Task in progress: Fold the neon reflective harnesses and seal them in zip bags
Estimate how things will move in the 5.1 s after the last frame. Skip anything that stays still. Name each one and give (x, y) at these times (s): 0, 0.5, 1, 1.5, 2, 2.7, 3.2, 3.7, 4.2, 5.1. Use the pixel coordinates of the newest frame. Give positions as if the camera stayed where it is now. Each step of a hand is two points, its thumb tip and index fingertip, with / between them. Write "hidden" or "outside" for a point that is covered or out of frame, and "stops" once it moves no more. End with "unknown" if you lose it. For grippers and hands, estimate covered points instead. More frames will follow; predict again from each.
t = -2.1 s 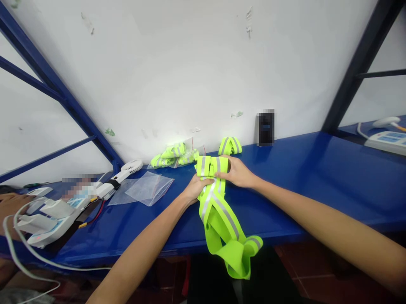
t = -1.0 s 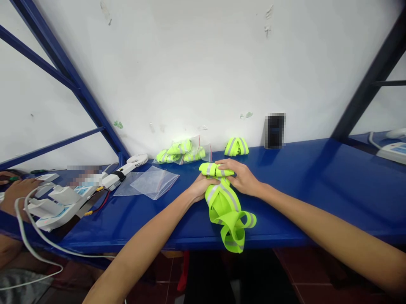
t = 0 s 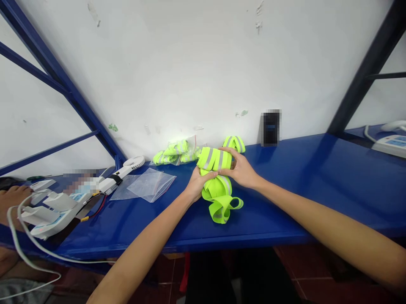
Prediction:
neon yellow reflective harness: (216, 179) (215, 177) (214, 179) (216, 182) (217, 180) (214, 173) (219, 170) (221, 169) (221, 170) (218, 174)
left hand: (218, 172)/(214, 160) (221, 180)/(219, 170) (219, 181)/(220, 173) (215, 175)/(218, 168) (209, 173)/(214, 164) (206, 178)/(206, 160) (218, 175)/(211, 160) (207, 166)/(202, 153) (223, 185)/(224, 167) (217, 177)/(217, 163)
right hand: (218, 171)/(217, 151) (220, 171)/(218, 150) (221, 171)/(218, 153) (224, 171)/(213, 164) (221, 169)/(216, 160) (218, 176)/(216, 156) (222, 176)/(219, 159) (221, 164)/(222, 156) (222, 169)/(220, 162) (214, 176)/(212, 160)

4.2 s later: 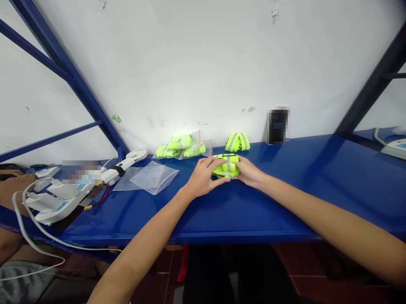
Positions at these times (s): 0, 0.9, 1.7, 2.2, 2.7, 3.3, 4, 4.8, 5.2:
clear zip bag: (155, 177) (155, 177) (155, 177) (155, 177) (169, 172) (201, 171) (199, 167) (200, 170) (200, 171)
left hand: (228, 181)/(230, 162) (222, 172)/(223, 159) (222, 173)/(223, 159) (214, 166)/(211, 152) (183, 169)/(177, 175) (212, 160)/(213, 166) (212, 163)/(212, 169) (230, 183)/(221, 154) (229, 182)/(222, 156)
right hand: (227, 165)/(225, 158) (220, 171)/(218, 155) (218, 168)/(219, 158) (224, 161)/(228, 157) (227, 155)/(232, 152) (229, 152)/(234, 150) (222, 161)/(230, 155) (220, 164)/(226, 157) (223, 160)/(224, 161)

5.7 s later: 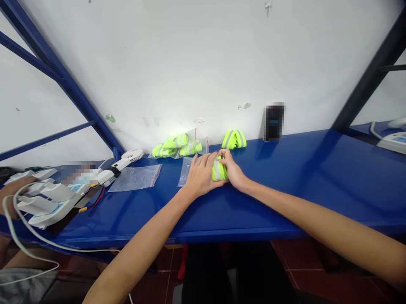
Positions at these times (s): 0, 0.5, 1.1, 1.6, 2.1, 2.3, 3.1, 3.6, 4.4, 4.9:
neon yellow reflective harness: (218, 169) (212, 170) (217, 178) (203, 171) (206, 185) (206, 186) (209, 190) (208, 178) (210, 165) (212, 167)
clear zip bag: (198, 171) (205, 171) (212, 176) (209, 176) (211, 182) (211, 181) (210, 186) (208, 175) (210, 161) (211, 163)
left hand: (225, 180)/(219, 154) (221, 185)/(214, 155) (224, 196)/(223, 163) (231, 192)/(232, 163) (221, 151)/(223, 140) (218, 159)/(215, 157) (214, 171)/(208, 171) (205, 157)/(198, 152) (216, 161)/(199, 147) (201, 154)/(202, 152)
right hand: (220, 160)/(220, 157) (218, 169)/(211, 158) (217, 186)/(212, 175) (212, 177)/(209, 175) (216, 178)/(223, 175) (220, 164)/(218, 165) (223, 165)/(220, 158) (214, 165)/(213, 173) (216, 161)/(217, 163) (218, 158)/(214, 160)

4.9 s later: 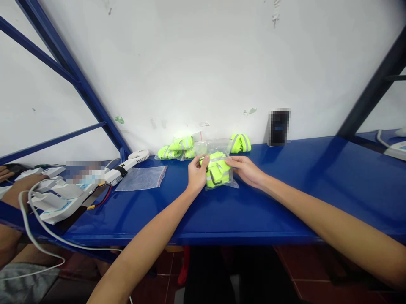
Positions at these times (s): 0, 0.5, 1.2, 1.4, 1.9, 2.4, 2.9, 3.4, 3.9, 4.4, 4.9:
neon yellow reflective harness: (218, 170) (218, 180) (231, 193) (235, 201) (234, 200) (233, 201) (233, 200) (213, 154) (210, 144) stops
clear zip bag: (217, 165) (218, 175) (234, 190) (236, 198) (236, 199) (235, 198) (234, 198) (216, 155) (213, 143) stops
neon yellow reflective harness: (239, 144) (239, 144) (239, 144) (239, 144) (239, 144) (239, 144) (239, 144) (239, 144) (235, 144) (243, 148) (245, 163)
left hand: (208, 157)/(208, 155) (209, 160)/(212, 159) (219, 168)/(220, 171) (224, 172)/(225, 176) (223, 172)/(221, 173) (223, 173)/(222, 176) (221, 172)/(219, 177) (197, 157)/(202, 158) (204, 161)/(208, 157) (206, 162)/(210, 163) (209, 165)/(213, 164)
right hand: (225, 161)/(220, 163) (224, 168)/(219, 163) (237, 176)/(233, 174) (234, 177)/(231, 178) (226, 175)/(225, 176) (226, 175)/(227, 179) (250, 180)/(256, 185) (237, 140)/(235, 140) (240, 135)/(239, 139) (245, 136)/(244, 135) (245, 169)/(241, 157)

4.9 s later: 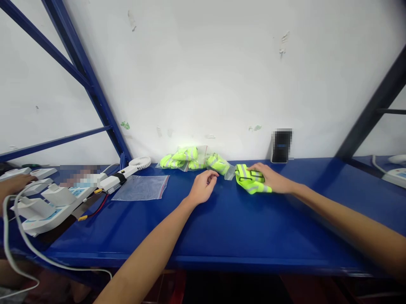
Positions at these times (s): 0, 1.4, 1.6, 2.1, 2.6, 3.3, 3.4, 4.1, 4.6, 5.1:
neon yellow reflective harness: (251, 179) (226, 196) (230, 208) (237, 223) (232, 226) (234, 230) (234, 231) (241, 233) (237, 235) (238, 239)
left hand: (216, 178)/(220, 178) (214, 181)/(211, 158) (216, 188)/(222, 168) (209, 168)/(212, 170) (216, 175)/(217, 163) (218, 177)/(217, 170) (221, 179)/(219, 171) (222, 180)/(217, 172) (217, 177)/(213, 173) (222, 184)/(218, 175)
right hand: (253, 185)/(248, 172) (232, 171)/(227, 162) (233, 172)/(229, 166) (230, 185)/(226, 167) (234, 170)/(230, 165) (231, 177)/(230, 179) (234, 174)/(234, 180) (240, 166)/(230, 168) (230, 183)/(224, 169) (234, 176)/(228, 173)

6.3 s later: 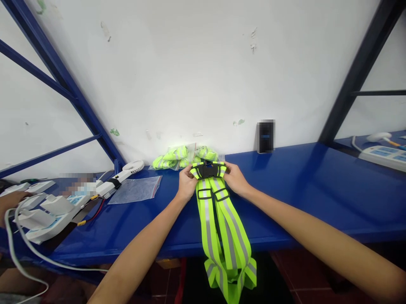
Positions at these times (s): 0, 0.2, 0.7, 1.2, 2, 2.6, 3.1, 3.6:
left hand: (206, 176)/(203, 165) (206, 176)/(202, 165) (210, 175)/(206, 166) (212, 175)/(206, 167) (214, 172)/(209, 165) (209, 171)/(204, 164) (211, 172)/(209, 168) (200, 168)/(205, 168)
right hand: (216, 173)/(210, 165) (215, 173)/(210, 168) (219, 171)/(214, 167) (224, 172)/(218, 155) (219, 173)/(216, 161) (213, 168)/(215, 155) (213, 171)/(210, 164) (214, 167)/(210, 163)

